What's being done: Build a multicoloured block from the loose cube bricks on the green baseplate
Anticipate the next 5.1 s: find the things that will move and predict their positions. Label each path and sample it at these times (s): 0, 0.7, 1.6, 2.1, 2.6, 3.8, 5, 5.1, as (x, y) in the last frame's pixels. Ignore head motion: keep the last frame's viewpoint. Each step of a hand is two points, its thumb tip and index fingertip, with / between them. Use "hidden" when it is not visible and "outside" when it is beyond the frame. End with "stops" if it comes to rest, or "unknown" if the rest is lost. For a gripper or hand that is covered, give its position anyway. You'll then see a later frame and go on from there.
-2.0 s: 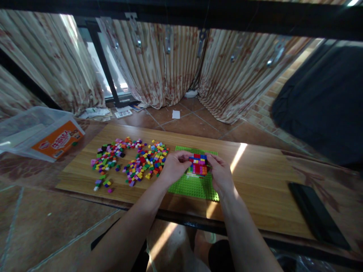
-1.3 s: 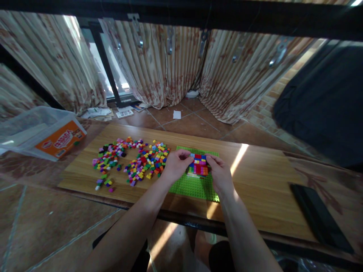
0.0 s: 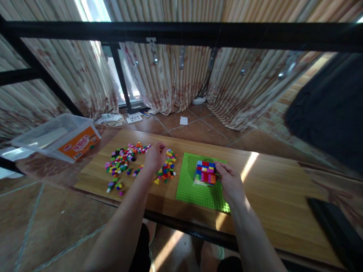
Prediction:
light blue brick: hidden (206, 166) (214, 173) stops
left hand: (166, 150)/(168, 151) (205, 168)/(207, 166) (214, 176)/(218, 166) (207, 170)/(212, 162) (204, 168)/(207, 159) (170, 155)/(169, 152) (160, 165)/(166, 161) (160, 165)/(166, 162)
right hand: (216, 163)/(214, 163) (224, 161)/(221, 162) (216, 172)/(215, 173) (215, 172)/(216, 174) (215, 171)/(217, 176) (218, 168)/(217, 175) (216, 171)/(216, 174) (216, 172)/(216, 174)

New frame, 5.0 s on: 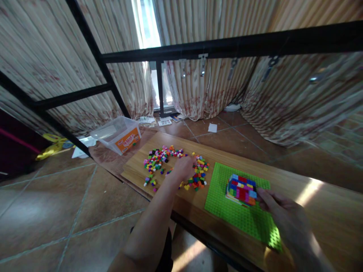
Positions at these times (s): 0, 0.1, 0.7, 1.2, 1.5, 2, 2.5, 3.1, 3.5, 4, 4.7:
orange brick: hidden hidden hidden hidden (242, 190) (248, 197) (232, 181) (245, 187) stops
left hand: (190, 169)/(196, 167) (190, 170)/(196, 168) (166, 154)/(167, 152) (195, 159)/(194, 160) (247, 193)/(247, 193) (251, 199)/(259, 200) (238, 184)/(240, 184) (248, 188)/(252, 191) (246, 190)/(250, 188) stops
right hand: (256, 191)/(255, 193) (257, 192)/(255, 194) (256, 190)/(255, 193) (262, 186)/(259, 194) (268, 186)/(263, 193) (265, 195)/(261, 199) (262, 196)/(258, 203) (258, 191)/(252, 196) stops

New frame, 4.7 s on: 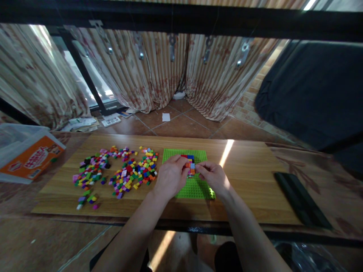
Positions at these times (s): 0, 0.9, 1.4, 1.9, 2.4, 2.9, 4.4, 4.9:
orange brick: hidden hidden hidden hidden hidden hidden (160, 165) (140, 156)
left hand: (188, 168)/(189, 167) (189, 168)/(189, 165) (187, 169)/(189, 161) (180, 166)/(185, 158) (156, 158)/(159, 152) (100, 152)/(99, 148) (160, 166)/(161, 165) (139, 155)/(141, 153)
right hand: (195, 165)/(195, 171) (196, 166)/(195, 171) (194, 160)/(195, 161) (188, 162)/(190, 159) (187, 163)/(191, 160) (194, 161)/(196, 162) (161, 168)/(159, 165) (154, 172)/(154, 171)

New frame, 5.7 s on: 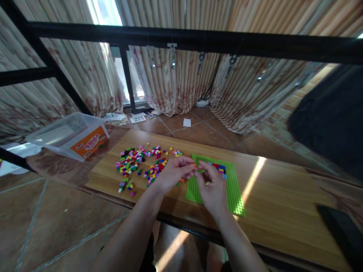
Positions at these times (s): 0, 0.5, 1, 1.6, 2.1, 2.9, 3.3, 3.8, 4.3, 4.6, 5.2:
orange brick: (195, 167) (221, 171) (221, 171) (224, 168) (221, 167) hidden hidden hidden hidden hidden hidden
light purple brick: hidden hidden hidden hidden hidden (196, 173) (191, 168) (189, 167) (184, 163) (193, 169) (198, 170)
small black brick: hidden hidden hidden hidden hidden hidden (203, 172) (192, 175) (185, 177) hidden hidden
white and green brick piece: hidden hidden hidden hidden hidden (192, 172) (187, 167) (186, 166) hidden hidden hidden
left hand: (197, 167)/(195, 164) (210, 172)/(210, 171) (205, 172)/(208, 175) (136, 162)/(141, 155) (144, 160)/(145, 159) (197, 178)/(198, 177) (192, 173)/(192, 172) (192, 172)/(191, 169) (186, 164)/(185, 164) (194, 169)/(193, 167) (201, 168)/(198, 174)
right hand: (197, 172)/(197, 163) (221, 173)/(219, 167) (220, 173)/(219, 168) (221, 170)/(223, 166) (222, 169)/(220, 166) (198, 171)/(198, 182) (205, 170)/(202, 176) (195, 176)/(193, 183) (189, 177)/(184, 177) (196, 169)/(191, 176) (199, 169)/(197, 175)

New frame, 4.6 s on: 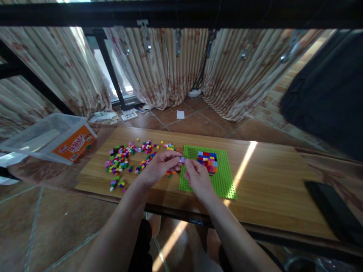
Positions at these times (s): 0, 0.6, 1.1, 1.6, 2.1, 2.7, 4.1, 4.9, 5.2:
light purple brick: (182, 160) (187, 161) (187, 161) (187, 161) (184, 160) (189, 159) (190, 159) stops
left hand: (183, 160)/(183, 159) (190, 158)/(188, 165) (189, 159)/(191, 165) (189, 160)/(190, 166) (188, 156)/(186, 163) (188, 160)/(186, 160) (184, 149)/(183, 164) (155, 153)/(159, 154) (184, 157)/(185, 152)
right hand: (185, 160)/(182, 167) (187, 160)/(187, 166) (187, 160)/(187, 164) (188, 160)/(188, 166) (186, 165)/(183, 157) (188, 163)/(186, 159) (191, 159)/(189, 159) (198, 162)/(193, 158) (195, 162)/(191, 158)

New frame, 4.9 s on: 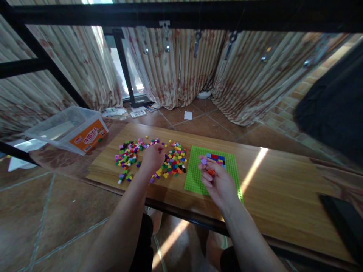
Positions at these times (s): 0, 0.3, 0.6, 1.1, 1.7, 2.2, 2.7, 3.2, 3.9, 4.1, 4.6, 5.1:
orange brick: (212, 172) (208, 172) (207, 178) hidden hidden hidden hidden hidden (250, 168) (237, 166) (224, 164) (200, 160)
light purple brick: (204, 161) (201, 161) (201, 162) (208, 161) (213, 163) stops
left hand: (163, 151)/(166, 152) (192, 157)/(194, 152) (201, 168)/(210, 163) (209, 165)/(212, 161) (214, 166)/(216, 162) (205, 162)/(210, 156) (208, 161)/(210, 156) (210, 162)/(211, 156) (198, 151)/(200, 149) (214, 161)/(216, 156) (223, 168)/(226, 165) (198, 159)/(200, 165)
right hand: (207, 163)/(202, 159) (204, 162)/(200, 159) (202, 164)/(201, 159) (239, 158)/(237, 158) (238, 159)/(235, 158) (235, 159)/(233, 159) (221, 161)/(224, 157) unknown

